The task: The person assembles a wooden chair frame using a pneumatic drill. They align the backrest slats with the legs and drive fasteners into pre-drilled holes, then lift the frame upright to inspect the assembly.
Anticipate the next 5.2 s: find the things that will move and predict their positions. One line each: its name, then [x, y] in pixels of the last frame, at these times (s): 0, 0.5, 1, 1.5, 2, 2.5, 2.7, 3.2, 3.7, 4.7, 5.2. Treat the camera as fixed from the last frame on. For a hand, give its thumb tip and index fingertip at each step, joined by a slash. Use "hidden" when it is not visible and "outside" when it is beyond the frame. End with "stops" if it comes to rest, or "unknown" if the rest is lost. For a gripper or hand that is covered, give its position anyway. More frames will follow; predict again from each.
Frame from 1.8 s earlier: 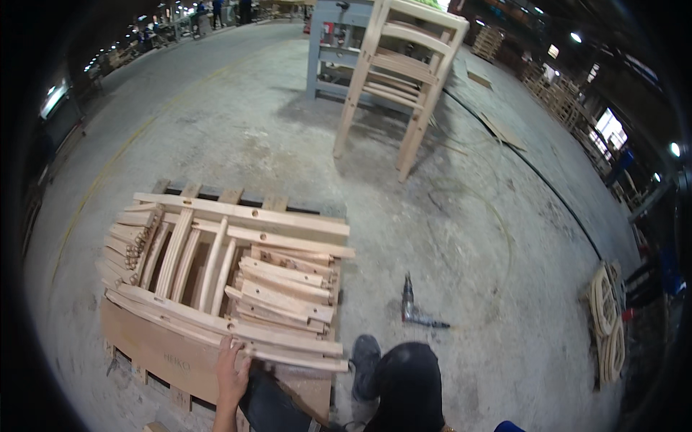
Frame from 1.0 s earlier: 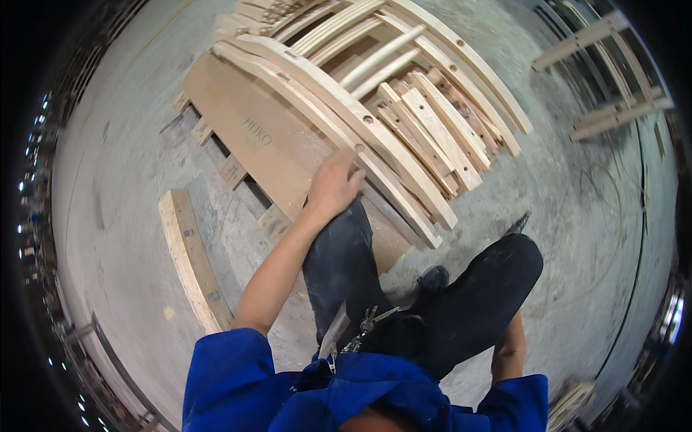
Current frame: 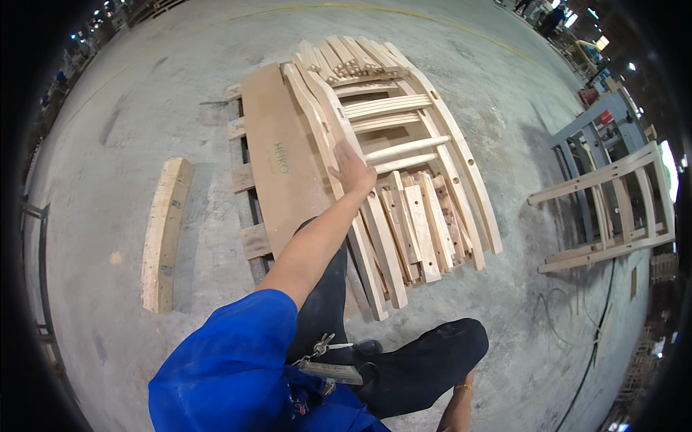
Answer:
gray and red pneumatic drill: [503, 324] [541, 310] [433, 223] [395, 206] [380, 176] [379, 177] [380, 178] [382, 175] [378, 174] [387, 187] [384, 182]
left hand: [369, 167]/[341, 138] [455, 261]/[457, 218] [434, 267]/[456, 209] [404, 223]/[420, 194] [386, 191]/[415, 176] [389, 192]/[412, 177] [393, 182]/[412, 175] [393, 193]/[418, 176] [388, 196]/[415, 176] [408, 187]/[410, 169] [406, 189]/[407, 171]
right hand: [461, 351]/[486, 337] [526, 333]/[558, 293] [437, 282]/[442, 245] [408, 279]/[408, 241] [403, 233]/[402, 219] [408, 241]/[400, 221] [411, 246]/[405, 224] [405, 237]/[406, 215] [396, 238]/[399, 212] [411, 263]/[422, 254] [401, 246]/[400, 230]

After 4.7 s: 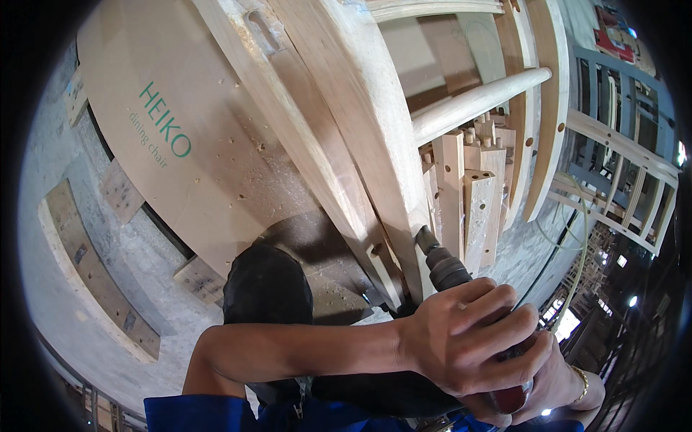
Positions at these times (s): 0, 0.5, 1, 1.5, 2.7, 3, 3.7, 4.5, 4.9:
gray and red pneumatic drill: [497, 354] [496, 354] [495, 354] [546, 347] [606, 209] [615, 201] [621, 196] [625, 172] [628, 170]
left hand: [528, 349]/[551, 332] [524, 355]/[545, 334] [517, 400]/[537, 328] [502, 420]/[535, 401] [603, 240]/[616, 186] [609, 234]/[622, 178] [617, 228]/[630, 176] [613, 188]/[634, 148] [611, 176]/[635, 146]
right hand: [484, 409]/[490, 359] [483, 414]/[478, 351] [479, 407]/[483, 345] [561, 344]/[557, 308] [606, 227]/[592, 204] [612, 226]/[601, 204] [617, 222]/[609, 192] [624, 197]/[616, 168] [627, 196]/[617, 168]

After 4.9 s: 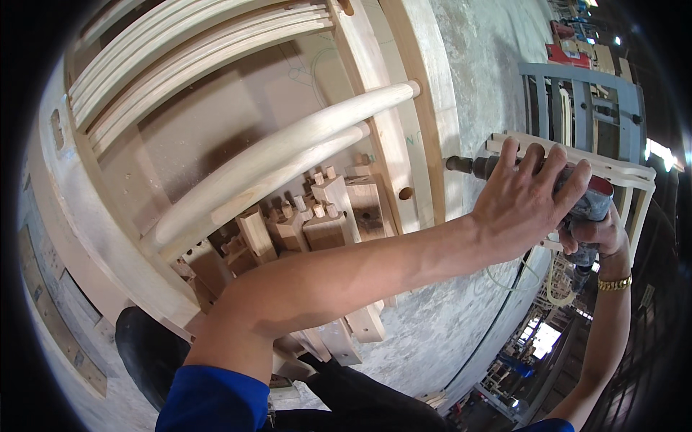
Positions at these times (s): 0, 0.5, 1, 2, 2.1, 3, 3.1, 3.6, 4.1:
left hand: [550, 210]/[585, 159] [556, 212]/[586, 160] [558, 211]/[582, 159] [555, 211]/[579, 165] [555, 212]/[579, 166] [554, 217]/[580, 167] [556, 217]/[580, 171] [556, 214]/[577, 169] [542, 192]/[572, 165]
right hand: [577, 236]/[559, 197] [577, 235]/[558, 195] [577, 232]/[558, 206] [574, 241]/[557, 212] [574, 242]/[557, 213] [574, 245]/[558, 210] [571, 249]/[556, 213] [571, 249]/[554, 216] [564, 233]/[543, 199]

